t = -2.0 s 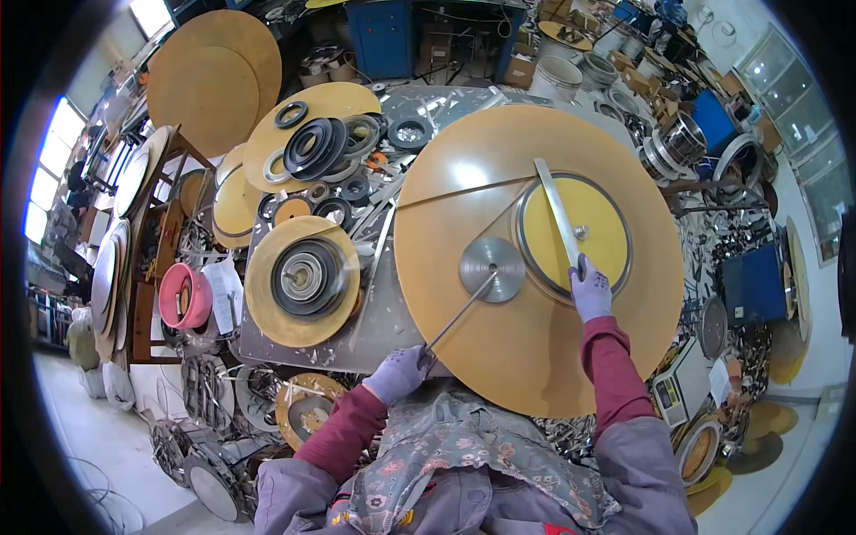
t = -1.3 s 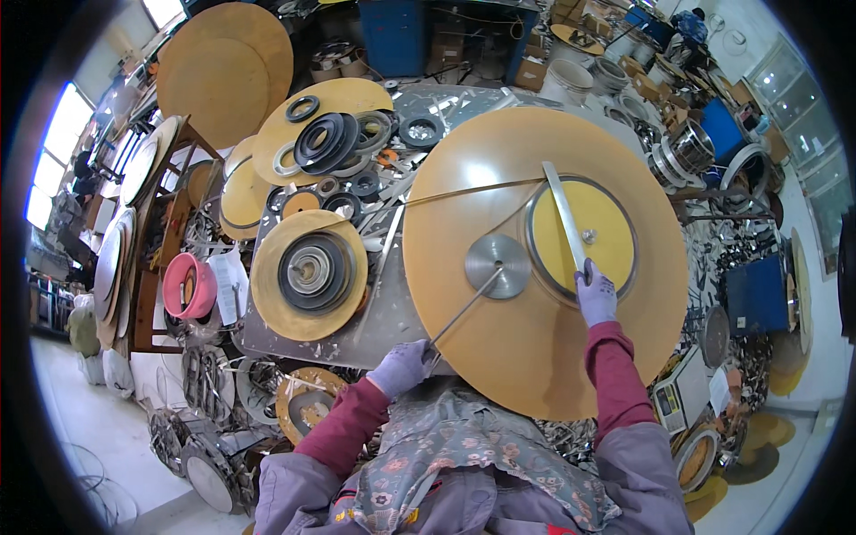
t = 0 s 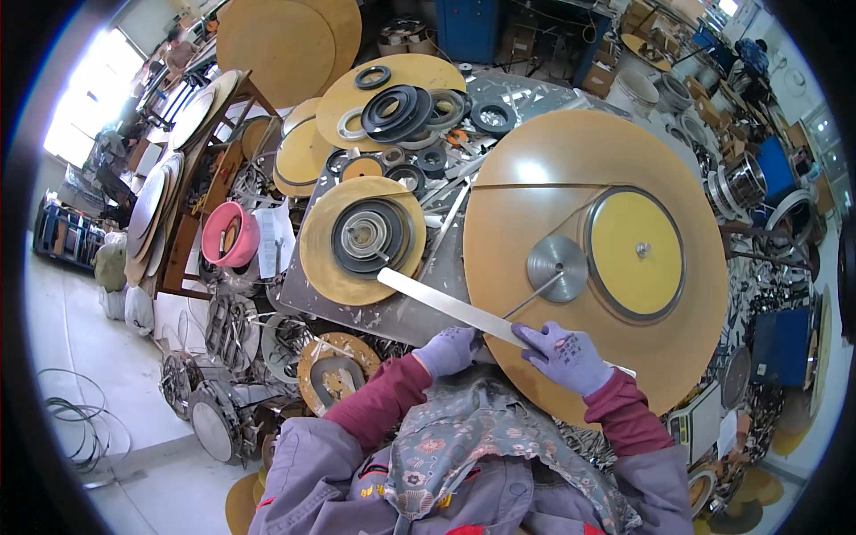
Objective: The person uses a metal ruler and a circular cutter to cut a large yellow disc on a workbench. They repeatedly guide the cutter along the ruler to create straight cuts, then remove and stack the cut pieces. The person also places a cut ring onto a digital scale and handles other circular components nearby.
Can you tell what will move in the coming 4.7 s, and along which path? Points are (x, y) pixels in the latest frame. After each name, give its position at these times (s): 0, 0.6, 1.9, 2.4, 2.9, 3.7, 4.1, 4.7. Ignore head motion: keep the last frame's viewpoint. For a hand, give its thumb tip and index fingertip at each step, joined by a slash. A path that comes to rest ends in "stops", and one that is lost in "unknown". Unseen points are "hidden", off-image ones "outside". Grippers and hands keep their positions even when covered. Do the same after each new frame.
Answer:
flat metal ruler: (481, 320) (588, 227) (633, 226) stops
round steel disc tool with rod handle: (555, 273) (545, 258) (554, 270) (553, 271) (542, 248) (553, 266) stops
left hand: (478, 343)/(473, 339) (473, 334)/(469, 333) (468, 336)/(463, 335) (473, 340)/(466, 339) (465, 324)/(458, 322) (473, 335)/(469, 334) (475, 334)/(473, 331) (472, 331)/(466, 329)
right hand: (529, 356)/(522, 327) (611, 279)/(616, 258) (638, 276)/(643, 266) stops

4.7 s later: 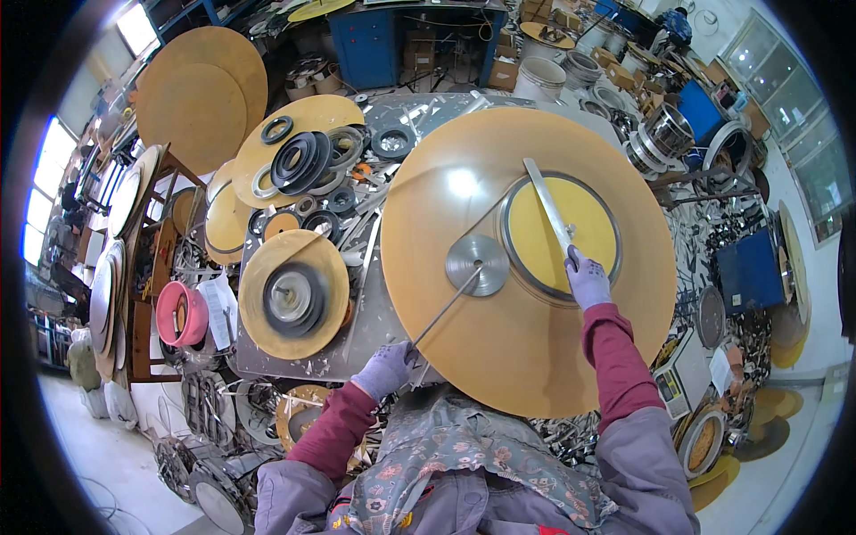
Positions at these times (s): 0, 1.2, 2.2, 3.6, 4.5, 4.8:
flat metal ruler: (551, 214) (544, 228) (621, 244) (474, 149) (573, 239) (546, 184)
left hand: (416, 356)/(411, 355) (423, 367)/(419, 365) (425, 370)/(419, 370) (426, 378)/(420, 374) (408, 354)/(404, 355) (411, 372)/(406, 374)
right hand: (568, 262)/(573, 250) (567, 281)/(571, 266) (622, 306)/(632, 292) (513, 155)/(506, 151) (628, 271)/(615, 253) (593, 199)/(580, 187)

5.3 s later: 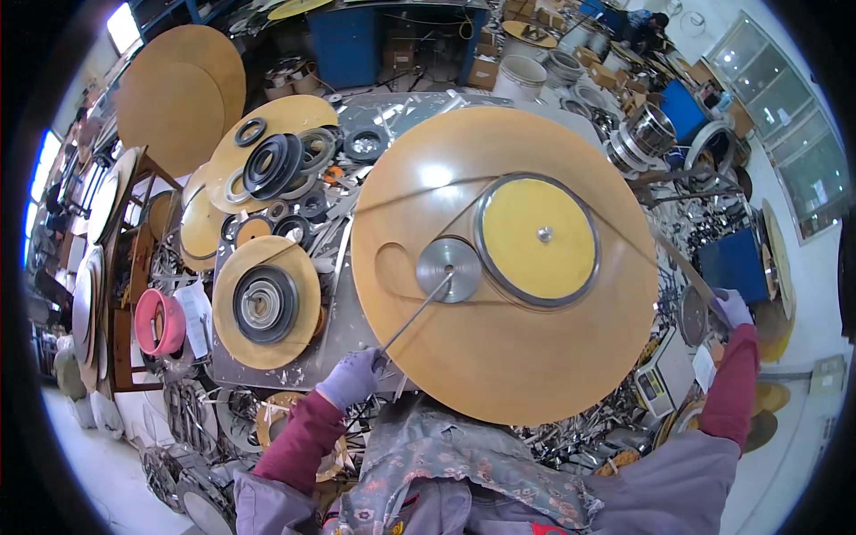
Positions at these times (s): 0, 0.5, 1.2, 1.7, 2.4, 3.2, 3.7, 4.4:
flat metal ruler: (687, 270) (649, 310) (500, 308) (534, 213) (527, 216) (530, 215) (519, 212) (527, 215)
left hand: (382, 364)/(380, 364) (379, 354)/(377, 356) (372, 370)/(370, 372) (385, 368)/(382, 368) (391, 365)/(390, 364) (391, 358)/(388, 357) (392, 350)/(385, 353) (393, 351)/(387, 353)
right hand: (710, 296)/(707, 288) (678, 342)/(672, 355) (514, 340)/(510, 326) (547, 262)/(551, 249) (543, 267)/(546, 252) (547, 264)/(549, 250) (538, 261)/(539, 250) (544, 264)/(554, 249)

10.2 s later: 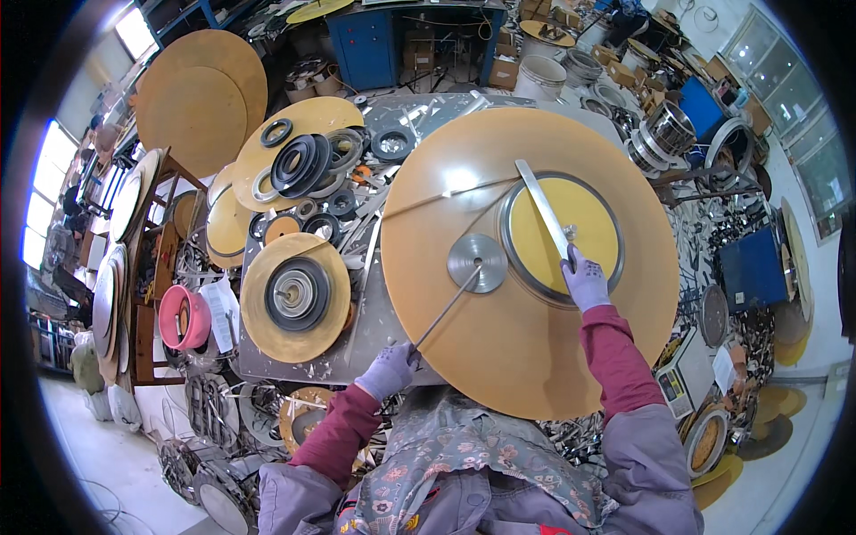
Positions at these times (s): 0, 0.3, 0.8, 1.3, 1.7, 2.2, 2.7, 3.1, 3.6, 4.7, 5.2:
flat metal ruler: (547, 214) (546, 214) (546, 215) (546, 216) (538, 222) (624, 265) (449, 254) (291, 250) (498, 185) (618, 297) (566, 205)
round steel disc tool with rod handle: (476, 267) (479, 272) (478, 273) (481, 276) (481, 274) (478, 270) (490, 290) (481, 375) (502, 300) (475, 301) (478, 293)
left hand: (417, 357)/(414, 357) (420, 361)/(416, 363) (420, 363)/(418, 363) (422, 365)/(419, 364) (424, 366)/(421, 364) (427, 363)/(423, 362) (440, 381)/(434, 381) (462, 407)/(458, 396) (442, 394)/(435, 391) (410, 388)/(402, 388) (418, 382)/(411, 385)
right hand: (564, 263)/(573, 247) (564, 263)/(574, 247) (564, 264)/(573, 247) (564, 264)/(572, 247) (568, 273)/(574, 253) (620, 318)/(626, 305) (541, 239)/(543, 222) (317, 243)/(299, 234) (515, 184)/(507, 175) (674, 287)/(662, 276) (612, 252)/(607, 237)

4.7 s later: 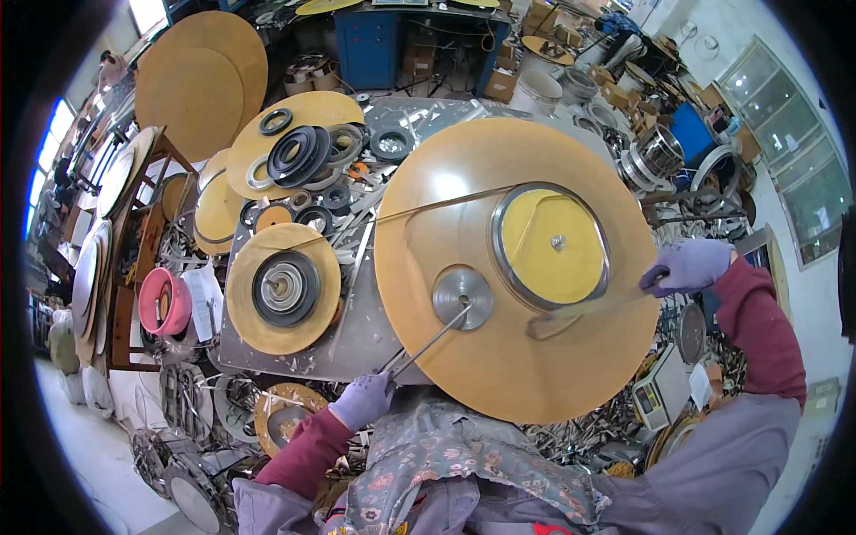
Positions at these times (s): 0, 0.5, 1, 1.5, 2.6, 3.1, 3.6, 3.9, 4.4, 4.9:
flat metal ruler: (605, 304) (557, 215) (544, 220) (548, 220) (539, 220) (537, 222) (526, 227) (534, 225) (611, 261) (617, 258)
round steel disc tool with rod handle: (463, 304) (465, 296) (448, 249) (462, 260) (460, 256) (463, 258) (456, 256) (463, 263) (455, 262) (464, 269)
left hand: (394, 387)/(386, 387) (403, 381)/(395, 384) (396, 338)/(390, 341) (406, 350)/(400, 351) (405, 344)/(397, 345) (405, 345)/(398, 346) (401, 343)/(395, 347) (409, 353)/(403, 354) (405, 355)/(401, 359) (410, 360)/(404, 361)
right hand: (659, 295)/(647, 285) (599, 262)/(594, 248) (556, 266)/(561, 252) (560, 266)/(565, 253) (554, 269)/(558, 255) (554, 272)/(557, 258) (545, 277)/(549, 259) (550, 280)/(556, 261) (603, 322)/(611, 307) (604, 317)/(610, 305)

